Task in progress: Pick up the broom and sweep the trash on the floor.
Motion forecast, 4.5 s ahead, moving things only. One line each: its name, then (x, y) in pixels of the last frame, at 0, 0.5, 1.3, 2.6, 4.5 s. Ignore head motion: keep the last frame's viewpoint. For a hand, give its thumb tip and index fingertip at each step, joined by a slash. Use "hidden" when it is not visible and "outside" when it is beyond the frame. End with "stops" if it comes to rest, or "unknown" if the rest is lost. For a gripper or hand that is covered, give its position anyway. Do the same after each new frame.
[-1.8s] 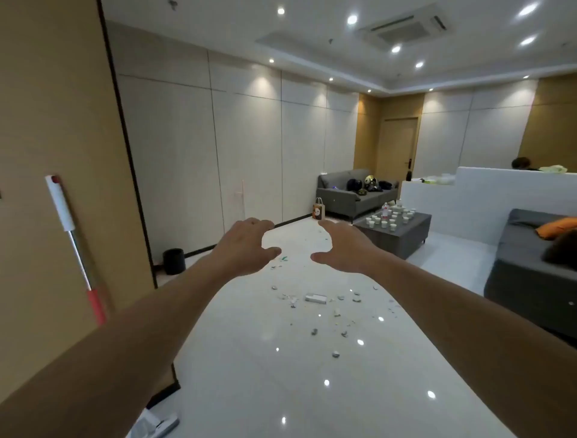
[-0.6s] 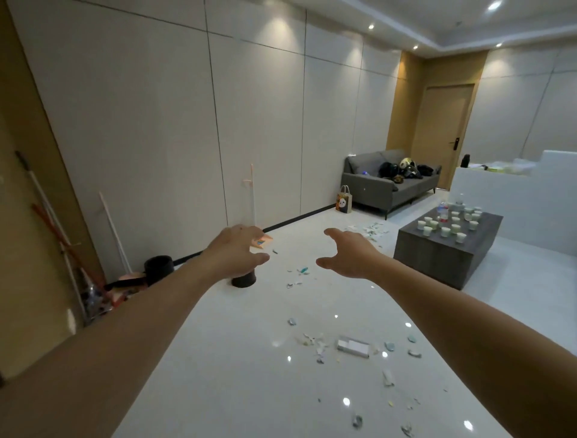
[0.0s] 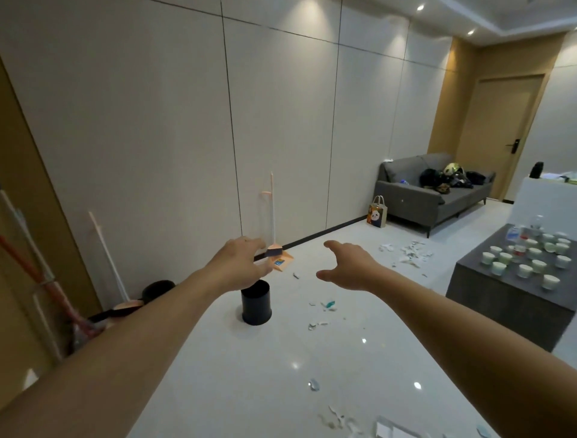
left hand: (270, 264)/(266, 247) (272, 196)/(268, 188) (276, 175)/(272, 171) (263, 181)/(261, 181) (268, 197)/(267, 198)
right hand: (315, 272)/(325, 241) (296, 203)/(305, 191) (287, 180)/(291, 174) (273, 190)/(276, 191) (270, 205)/(272, 208)

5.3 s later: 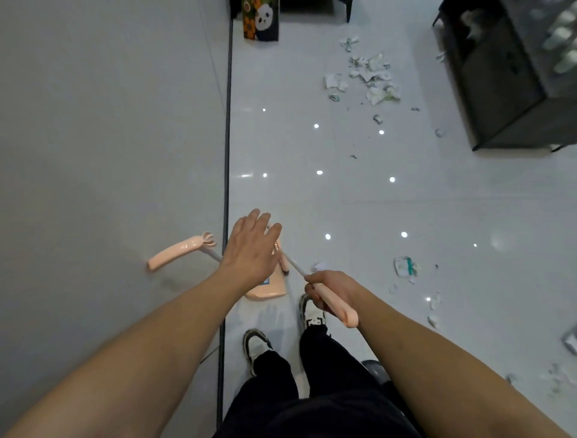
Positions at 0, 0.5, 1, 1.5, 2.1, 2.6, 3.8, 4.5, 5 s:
peach broom with dark bristles: (301, 271) (380, 284) (473, 294) (447, 225) (373, 92) (342, 24) outside outside outside
pile of crumpled paper scraps: (371, 77) (371, 77) (371, 77) (371, 77) (371, 77) (371, 77) (371, 77) outside outside
white and teal wrapper: (406, 266) (406, 266) (523, 273) (451, 282) stops
left hand: (279, 249)/(277, 221) (363, 254)/(361, 231) (465, 259)/(459, 240) (457, 197)/(450, 183) (358, 53)/(349, 46) outside outside outside outside
right hand: (306, 280)/(311, 286) (407, 300)/(406, 303) (493, 316)/(491, 318) (471, 235)/(468, 239) (389, 81)/(390, 83) (356, 5)/(358, 3) outside outside outside

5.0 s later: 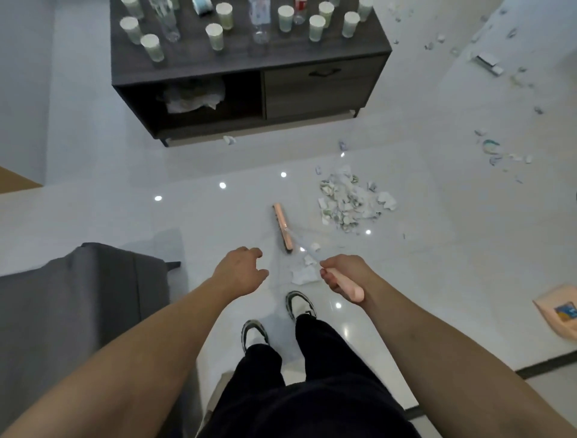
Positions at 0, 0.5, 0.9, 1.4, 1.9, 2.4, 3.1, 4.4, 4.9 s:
peach broom with dark bristles: (308, 253) (354, 307) (426, 285) (337, 233) (223, 147) (201, 88) (303, 83) (434, 105) (389, 111)
pile of crumpled paper scraps: (350, 200) (392, 219) (429, 225) (356, 196) stops
left hand: (266, 268)/(259, 251) (303, 304)/(298, 283) (376, 301)/(367, 279) (313, 241)/(304, 223) (182, 157)/(175, 148) (171, 107)/(166, 105) (261, 74)/(266, 71) (409, 70)/(418, 74) (406, 70)/(416, 83)
right hand: (321, 266)/(323, 268) (372, 317)/(368, 315) (430, 304)/(428, 302) (350, 246)/(349, 249) (236, 167)/(241, 167) (214, 104)/(216, 104) (294, 102)/(299, 100) (409, 116)/(419, 114) (363, 100)/(368, 97)

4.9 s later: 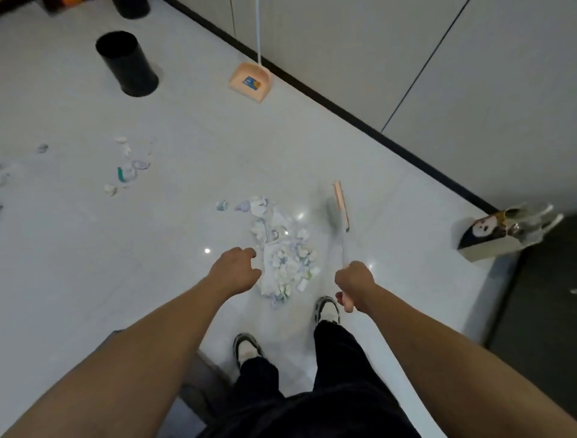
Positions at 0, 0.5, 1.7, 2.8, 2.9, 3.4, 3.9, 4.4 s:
peach broom with dark bristles: (344, 248) (273, 312) (286, 240) (238, 187) (202, 180) (74, 163) (187, 114) (149, 97)
pile of crumpled paper scraps: (283, 256) (278, 252) (240, 206) (198, 164) (185, 160) (3, 141) (93, 210) (93, 210)
left hand: (258, 267)/(252, 250) (227, 298)/(226, 278) (240, 246)/(240, 230) (190, 201)/(191, 191) (164, 202)/(165, 193) (91, 199)/(92, 194) (121, 152)/(124, 147) (138, 131)/(136, 129)
right hand: (343, 284)/(343, 280) (258, 335)/(255, 333) (284, 264)/(284, 257) (231, 211)/(229, 206) (193, 202)/(193, 197) (91, 182)/(87, 177) (185, 138)/(182, 136) (155, 113)/(153, 113)

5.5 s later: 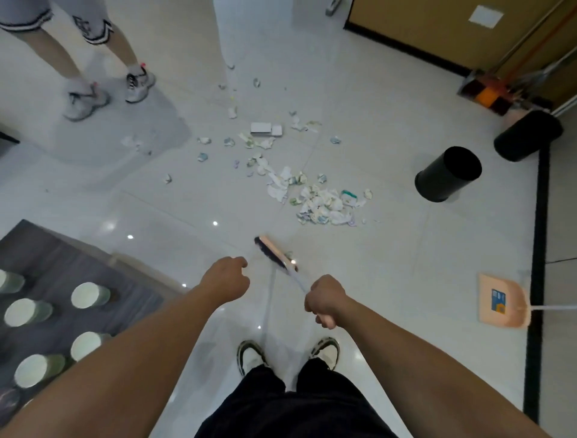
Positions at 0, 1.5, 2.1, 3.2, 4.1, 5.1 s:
peach broom with dark bristles: (298, 279) (97, 121) outside (123, 66) (58, 29) outside
left hand: (242, 275)/(243, 259) (87, 160)/(83, 161) outside (65, 82)/(74, 82) (31, 41)/(39, 43) (26, 3)/(31, 8)
right hand: (314, 309)/(314, 301) (114, 138)/(114, 136) outside (119, 87)/(122, 78) (65, 40)/(66, 42) outside

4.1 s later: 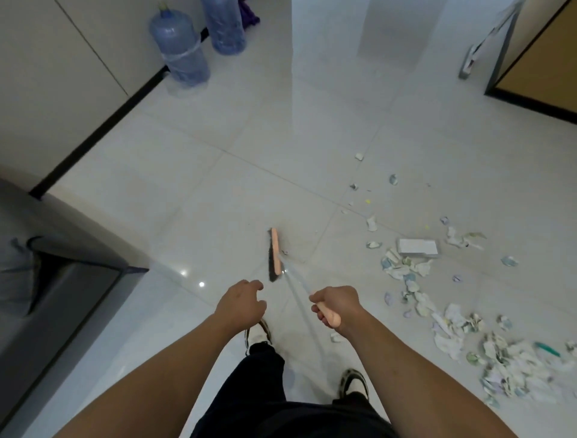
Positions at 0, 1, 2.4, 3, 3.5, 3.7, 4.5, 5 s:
peach broom with dark bristles: (298, 280) (258, 185) (373, 69) (422, 75) (469, 84) (503, 108) (554, 142) (476, 119)
left hand: (262, 297)/(259, 282) (232, 212)/(229, 207) (329, 80)/(331, 81) (379, 62)/(384, 65) (431, 51)/(435, 53) (468, 63)/(472, 67) (546, 98)/(551, 111) (534, 103)/(536, 119)
right hand: (312, 302)/(314, 304) (264, 200)/(267, 199) (372, 80)/(372, 82) (411, 82)/(413, 81) (461, 93)/(461, 96) (489, 114)/(491, 119) (520, 133)/(523, 132) (479, 112)/(478, 112)

